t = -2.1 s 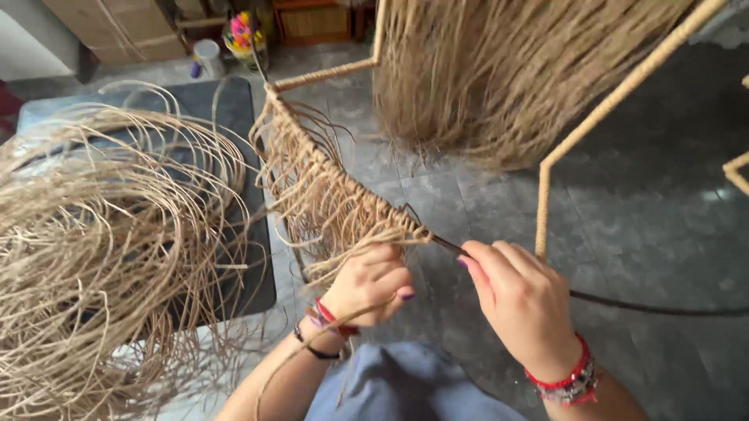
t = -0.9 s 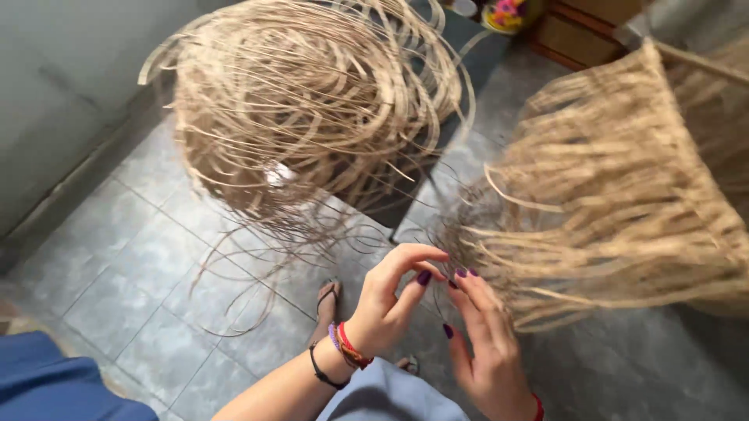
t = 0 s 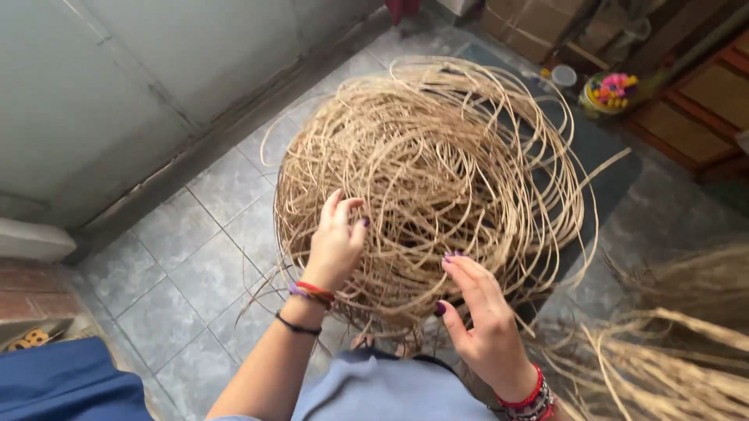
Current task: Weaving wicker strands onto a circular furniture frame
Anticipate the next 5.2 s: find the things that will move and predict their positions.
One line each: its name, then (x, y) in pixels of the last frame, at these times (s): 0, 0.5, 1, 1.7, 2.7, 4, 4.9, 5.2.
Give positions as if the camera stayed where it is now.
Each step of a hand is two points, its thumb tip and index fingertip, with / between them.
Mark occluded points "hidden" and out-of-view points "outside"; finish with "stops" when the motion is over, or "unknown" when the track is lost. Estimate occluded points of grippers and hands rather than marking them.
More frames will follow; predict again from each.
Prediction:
tan wicker strand: hidden (390, 189) (458, 241) (484, 238) (488, 246) (514, 292) (467, 257) (523, 297)
left hand: (365, 221)/(366, 205) (390, 197)/(391, 186) (456, 237)/(470, 217) (467, 223)/(462, 218) (472, 209)/(484, 223) (476, 217)/(516, 216) (529, 266)/(565, 274) (497, 229)/(529, 223)
right hand: (445, 301)/(446, 262) (463, 229)/(463, 201) (532, 207)/(507, 193) (512, 261)/(490, 265) (496, 281)/(501, 288) (557, 337)/(540, 331) (541, 329)/(529, 302) (566, 340)/(551, 322)

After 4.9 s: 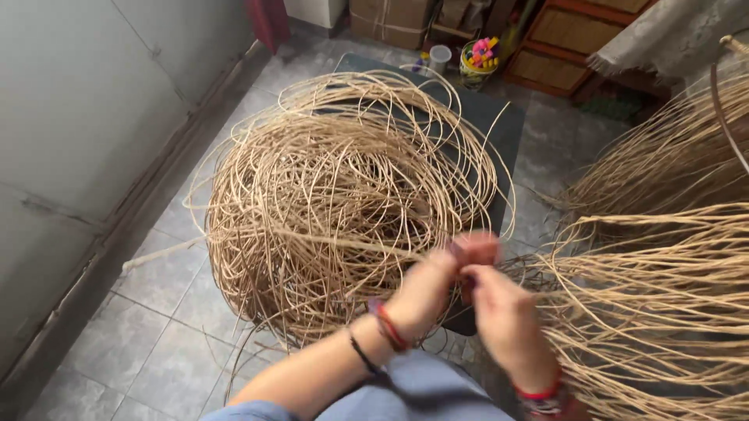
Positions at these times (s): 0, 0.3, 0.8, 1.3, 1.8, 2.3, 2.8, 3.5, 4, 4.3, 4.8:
tan wicker strand: (404, 253) (462, 269) (425, 275) (494, 320) outside outside outside outside outside outside outside
left hand: (454, 241)/(487, 234) (415, 220)/(441, 203) (470, 260)/(511, 261) (476, 292)/(515, 299) (542, 341)/(569, 365) outside outside outside outside outside outside
right hand: (490, 288)/(472, 269) (512, 289)/(495, 279) (490, 306)/(476, 294) (508, 367)/(487, 361) outside outside outside outside outside outside outside

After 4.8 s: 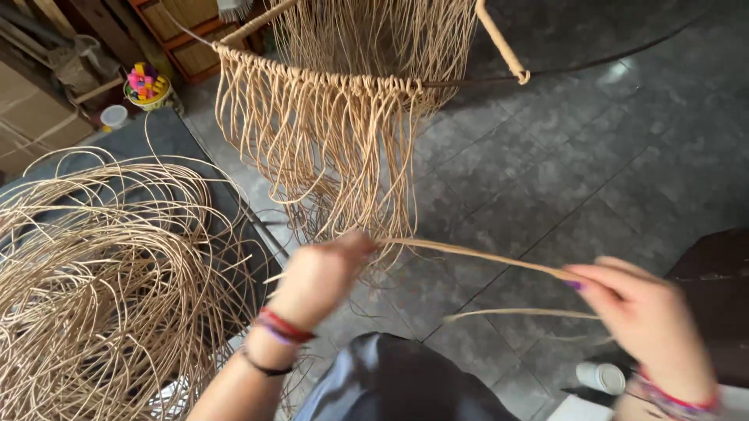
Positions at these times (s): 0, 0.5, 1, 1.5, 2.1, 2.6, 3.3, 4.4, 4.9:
tan wicker strand: (468, 251) (469, 269) (463, 269) (465, 269) (469, 255) (481, 209) (449, 45) (473, 100) (463, 113)
left hand: (364, 258)/(370, 254) (415, 282)/(436, 272) (410, 281)/(422, 279) (416, 285)/(424, 281) (428, 259)/(418, 258) (437, 221)/(430, 220) (457, 156)/(466, 129) (469, 90)/(464, 94) (426, 70)/(430, 62)
right hand: (578, 286)/(560, 273) (516, 281)/(508, 279) (502, 274)/(499, 275) (502, 276)/(498, 276) (524, 256)/(505, 264) (531, 210)/(531, 212) (504, 51)/(493, 38) (471, 154)/(472, 158) (482, 139)/(469, 138)

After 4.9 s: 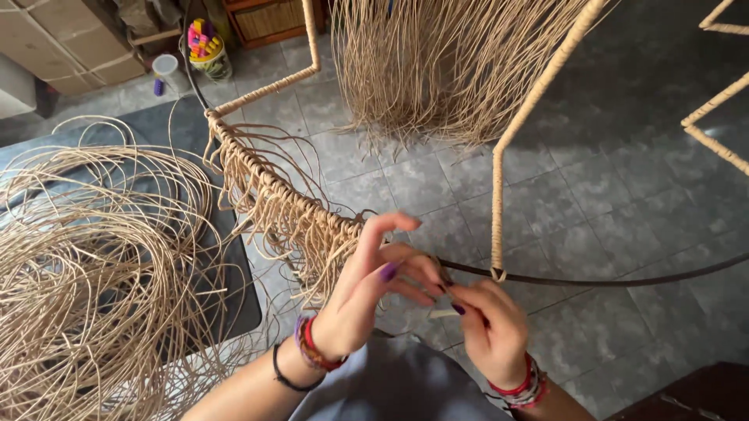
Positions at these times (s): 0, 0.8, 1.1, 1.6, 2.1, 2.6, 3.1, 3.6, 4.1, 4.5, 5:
tan wicker strand: (442, 287) (449, 281) (451, 283) (435, 288) (437, 289) (427, 287) (415, 307) (386, 281) (387, 266) (387, 255) (380, 288)
left hand: (397, 267)/(415, 237) (421, 420)/(466, 300) (308, 255)/(309, 250) (286, 245)/(299, 211) (386, 292)/(403, 277) (367, 276)/(396, 270) (377, 303)/(412, 285) (355, 261)/(393, 265) (362, 201)/(380, 231) (360, 176)/(374, 203) (357, 344)/(380, 341)
right hand: (465, 298)/(452, 291) (468, 307)/(453, 301) (464, 308)/(455, 320) (456, 311)/(430, 302) (451, 317)/(426, 314) (442, 320)/(420, 320) (420, 320)/(403, 317) (416, 304)/(424, 302) (404, 294)/(407, 278) (403, 293)/(402, 270) (392, 312)/(385, 307)

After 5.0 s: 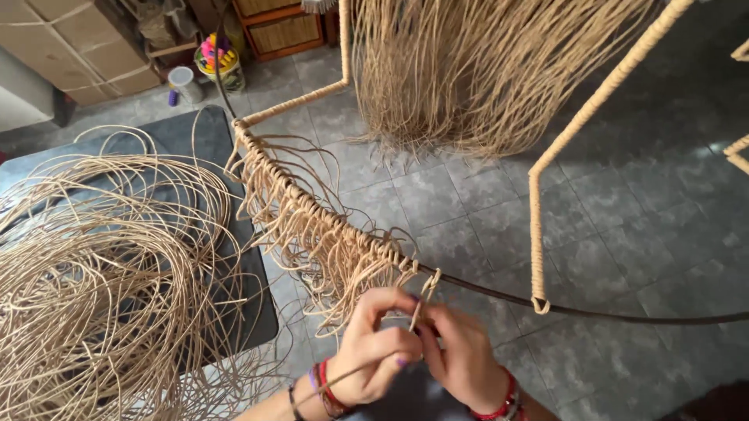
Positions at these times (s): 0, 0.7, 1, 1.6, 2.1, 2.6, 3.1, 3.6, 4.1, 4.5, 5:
circular metal frame with wicker fringe: (451, 280) (431, 263) (462, 241) (343, 192) stops
tan wicker strand: (421, 302) (374, 282) (424, 266) (432, 317) hidden hidden hidden hidden hidden hidden hidden
tan wicker strand: hidden hidden hidden hidden hidden hidden outside outside outside outside (105, 342)
left hand: (401, 359)/(418, 356) (348, 306)/(374, 307) (416, 310)/(434, 281) (306, 420)/(319, 405) outside outside outside outside outside outside (7, 315)/(12, 334)
right hand: (425, 326)/(417, 320) (439, 283)/(434, 271) (467, 271)/(460, 263) (370, 415)/(347, 392) outside (43, 391)/(7, 375) (2, 336)/outside outside (10, 345)/outside (62, 349)/(60, 316) (172, 343)/(169, 338)

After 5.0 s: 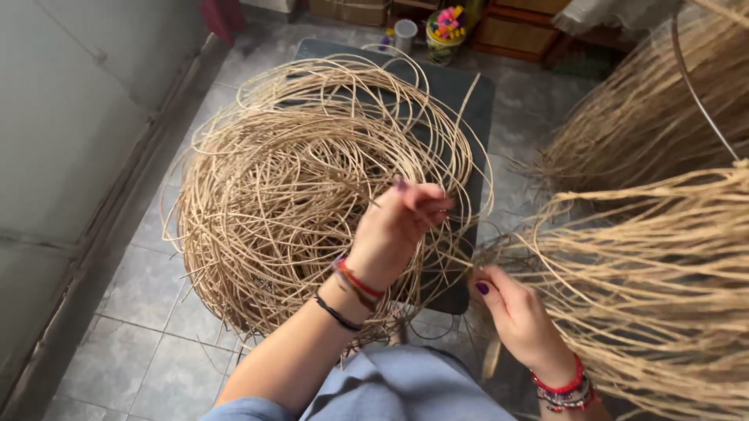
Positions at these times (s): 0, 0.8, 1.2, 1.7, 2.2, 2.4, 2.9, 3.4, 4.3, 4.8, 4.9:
tan wicker strand: (451, 257) (491, 259) (522, 243) (515, 310) (530, 360) (490, 345) (509, 367) (449, 304) (463, 283) (489, 334) (503, 366)
left hand: (412, 191)/(417, 211) (471, 223)/(489, 235) (497, 231)/(530, 232) (481, 262)/(511, 261) (485, 294)/(525, 300) (540, 374)/(578, 391) (491, 332)/(528, 342) (433, 276)/(468, 276) (479, 313)/(502, 326) (496, 341)/(522, 351) (477, 295)/(504, 310)
right hand: (483, 288)/(473, 281) (509, 292)/(504, 278) (540, 288)/(535, 256) (561, 354)/(549, 348) outside outside/(535, 401) (533, 410)/(520, 406) (471, 327)/(462, 317) (493, 349)/(473, 352) (513, 395)/(488, 400) (526, 418)/outside

